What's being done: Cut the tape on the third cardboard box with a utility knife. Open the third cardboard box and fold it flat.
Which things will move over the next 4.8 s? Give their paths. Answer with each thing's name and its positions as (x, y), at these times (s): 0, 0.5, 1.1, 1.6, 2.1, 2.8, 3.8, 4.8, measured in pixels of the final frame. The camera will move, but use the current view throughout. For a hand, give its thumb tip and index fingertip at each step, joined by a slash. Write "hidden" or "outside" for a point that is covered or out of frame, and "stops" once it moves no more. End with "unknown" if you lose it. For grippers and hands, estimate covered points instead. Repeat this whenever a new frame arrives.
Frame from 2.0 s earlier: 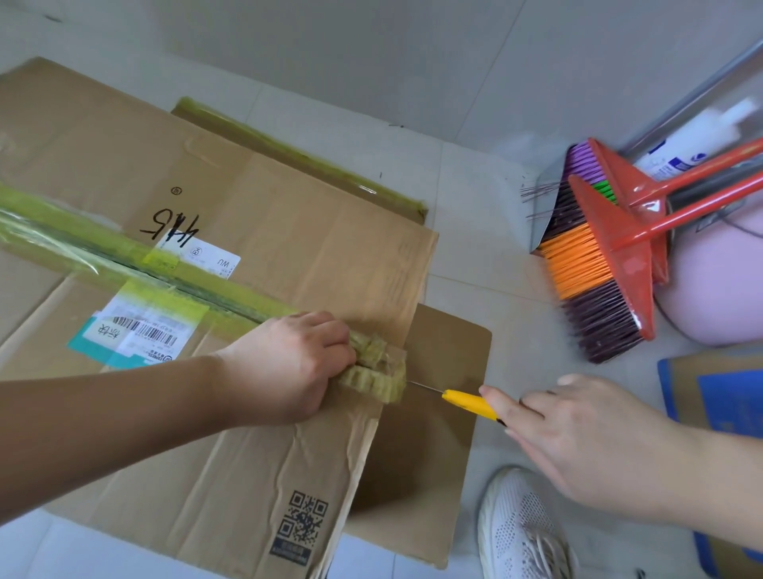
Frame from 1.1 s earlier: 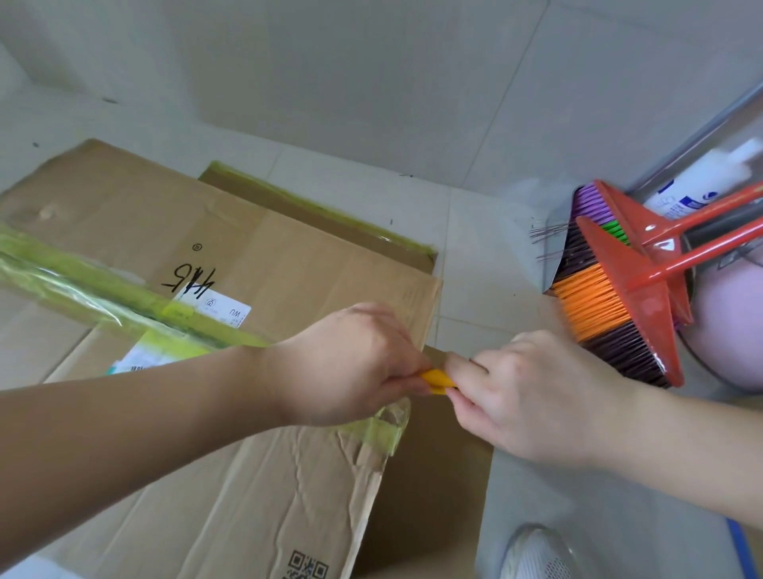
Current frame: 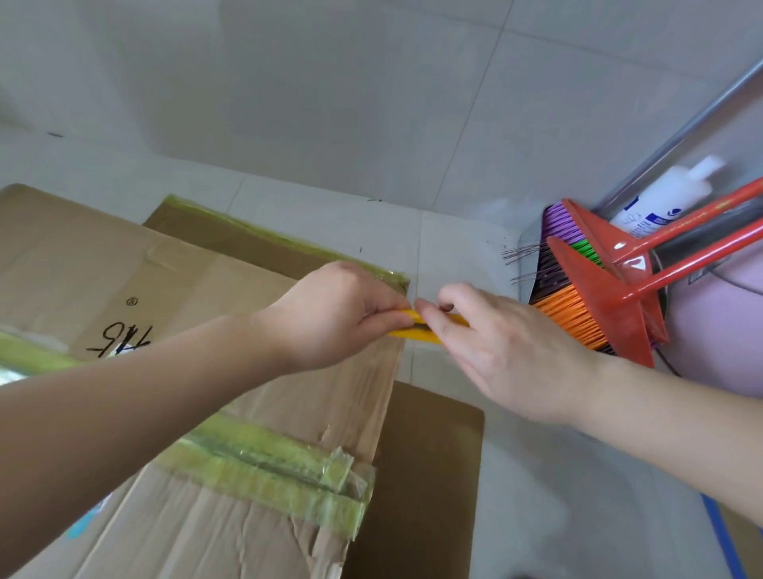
yellow utility knife: (420, 325) (431, 242) (401, 225) (415, 235) stops
large cardboard box with yellow tape: (179, 418) (179, 418) (179, 418) (179, 418) (166, 424) (164, 419) (168, 404) (161, 477)
left hand: (418, 310)/(399, 320) (399, 259)/(384, 242) (366, 247)/(364, 225) (350, 266)/(354, 246) (146, 448)/(198, 415) (142, 492)/(180, 451) (190, 431)/(206, 427) outside
right hand: (454, 346)/(431, 303) (446, 249)/(438, 242) (417, 235)/(410, 238) (366, 241)/(363, 232) (213, 371)/(227, 280) (226, 430)/(143, 360) (269, 314)/(294, 256) outside

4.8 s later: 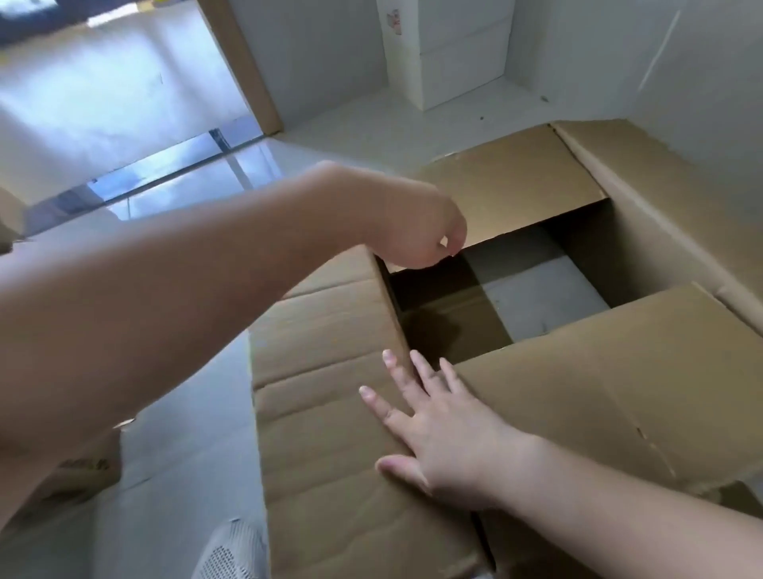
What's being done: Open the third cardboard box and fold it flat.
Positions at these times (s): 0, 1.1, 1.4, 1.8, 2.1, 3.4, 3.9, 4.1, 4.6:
large cardboard box with yellow tape: (501, 346) (551, 334) (567, 363) (546, 360) (503, 345) (458, 285) (508, 339) (518, 348) (514, 347)
left hand: (447, 240)/(458, 249) (741, 509)/(728, 493) (725, 568)/outside (639, 431)/(672, 403) (507, 331)/(521, 292) (412, 219)/(417, 175) (519, 418)/(570, 350) (505, 548)/(593, 470) (506, 562)/(596, 478)
right hand: (374, 454)/(358, 380) (745, 432)/outside (750, 549)/outside (684, 427)/(719, 379) (568, 340)/(586, 296) (549, 250)/(559, 210) (717, 331)/(754, 263) (739, 339)/outside (733, 342)/outside

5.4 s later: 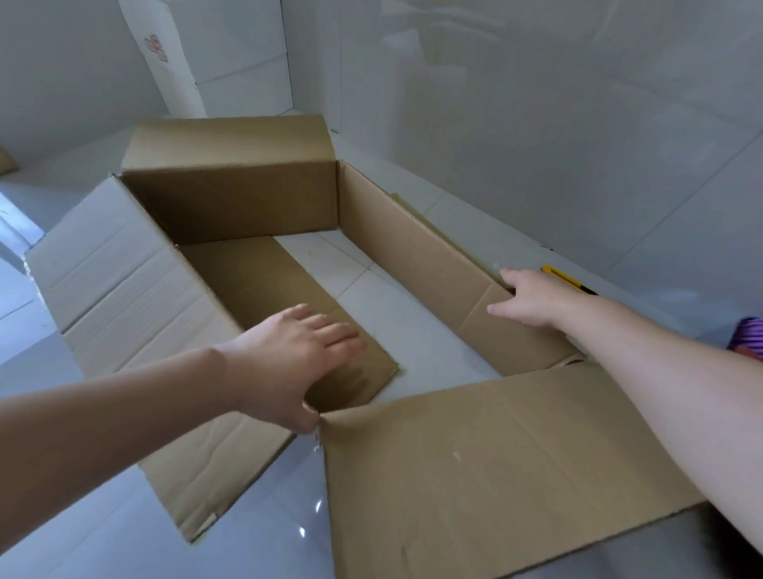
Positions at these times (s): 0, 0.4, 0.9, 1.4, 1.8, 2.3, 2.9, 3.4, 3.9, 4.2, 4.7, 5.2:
large cardboard box with yellow tape: (340, 334) (354, 313) (370, 297) (370, 291) (373, 292) (386, 277) (373, 269) (370, 272) (375, 269) (377, 268) (351, 249) (358, 249)
left hand: (327, 419)/(375, 336) (340, 295)/(335, 240) (341, 294)/(344, 246) (361, 294)/(365, 274) (365, 293)/(359, 258) (384, 280)/(358, 216) (308, 390)/(327, 301) (282, 344)/(300, 286) (279, 343)/(299, 286) (276, 345)/(306, 290) (331, 206)/(326, 172) (351, 269)/(331, 248)
right hand: (490, 305)/(503, 274) (475, 322)/(515, 335) (508, 310)/(529, 291) (510, 263)/(529, 276) (515, 246)/(537, 265) (480, 296)/(499, 250) (512, 235)/(526, 216) (497, 233)/(525, 205) (503, 229)/(538, 198) (508, 243)/(540, 214) (492, 282)/(488, 275) (406, 255)/(411, 259)

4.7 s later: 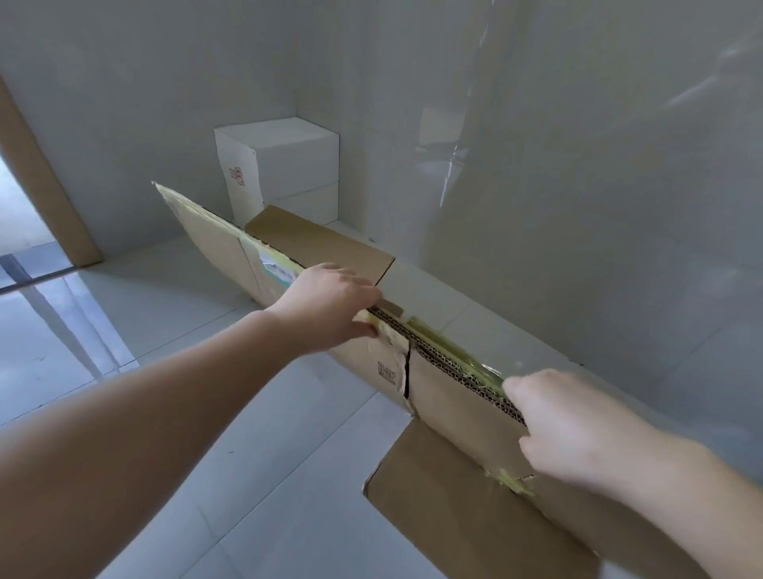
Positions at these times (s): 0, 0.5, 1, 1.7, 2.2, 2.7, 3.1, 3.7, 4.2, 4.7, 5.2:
large cardboard box with yellow tape: (399, 376) (405, 376) (408, 370) (401, 350) (411, 351) (459, 36) (347, 322) (298, 441) (303, 450) (311, 422) (328, 427)
left hand: (381, 331)/(378, 300) (396, 393)/(380, 373) (342, 309)/(380, 316) (388, 300)/(358, 321) (351, 304)/(345, 298) outside (222, 300)/(254, 301) (146, 440)/(193, 427) (271, 414)/(259, 382) (295, 398)/(283, 369) (338, 365)/(334, 340)
right hand: (535, 421)/(532, 415) (448, 384)/(455, 389) (441, 382)/(471, 389) (443, 358)/(471, 352) (501, 367)/(502, 354) (690, 21)/(683, 21) (386, 391)/(380, 398) (260, 548)/(302, 513) (297, 523)/(315, 464) (368, 439)/(391, 405) (413, 411)/(440, 390)

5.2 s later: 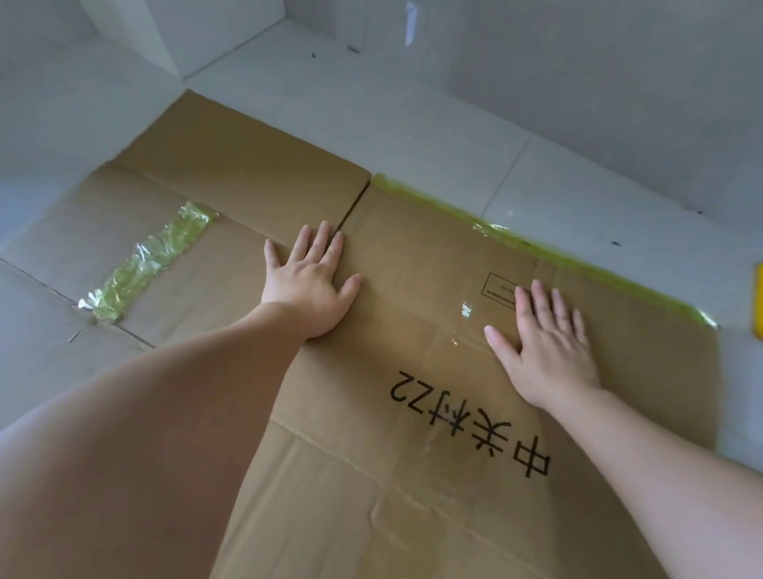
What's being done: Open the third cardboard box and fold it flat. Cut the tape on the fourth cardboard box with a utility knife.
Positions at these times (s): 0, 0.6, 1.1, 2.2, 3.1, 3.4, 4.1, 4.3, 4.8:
large cardboard box with yellow tape: (364, 370) (366, 373) (571, 439) stops
SF Express cardboard box: hidden hidden hidden hidden hidden hidden (717, 104) (619, 168) (552, 231)
left hand: (356, 271)/(337, 230) (363, 304)/(336, 265) (72, 569)/(61, 478) unknown
right hand: (491, 326)/(521, 284) (402, 528)/(447, 452) (420, 497)/(436, 412) outside unknown

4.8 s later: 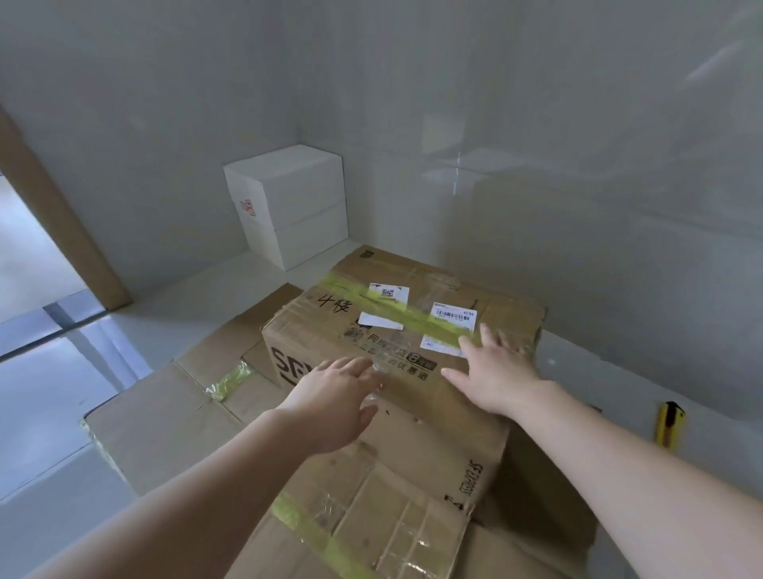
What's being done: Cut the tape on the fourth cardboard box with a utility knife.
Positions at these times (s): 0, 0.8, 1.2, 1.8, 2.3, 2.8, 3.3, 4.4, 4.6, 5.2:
yellow utility knife: (669, 427) (669, 427) (669, 427) (669, 427) (669, 427) (671, 420) (617, 415) (500, 362) (508, 360) (515, 364)
SF Express cardboard box: (405, 358) (396, 370) (319, 427) (312, 408) (305, 411) stops
left hand: (382, 399)/(389, 366) (436, 370)/(422, 341) (407, 423)/(396, 379) (524, 380)/(517, 348) (544, 378)/(523, 373) (524, 378)/(519, 378) (525, 376)/(520, 367) (498, 346)/(502, 362) (514, 350)/(510, 363) (529, 356)/(516, 365)
right hand: (442, 366)/(461, 333) (458, 310)/(486, 284) (430, 380)/(439, 338) (542, 392)/(549, 361) (638, 437)/(642, 424) (673, 444)/(668, 436) (645, 438)/(641, 439) (528, 412)/(502, 393) (536, 396)/(516, 401) (535, 372)/(517, 381)

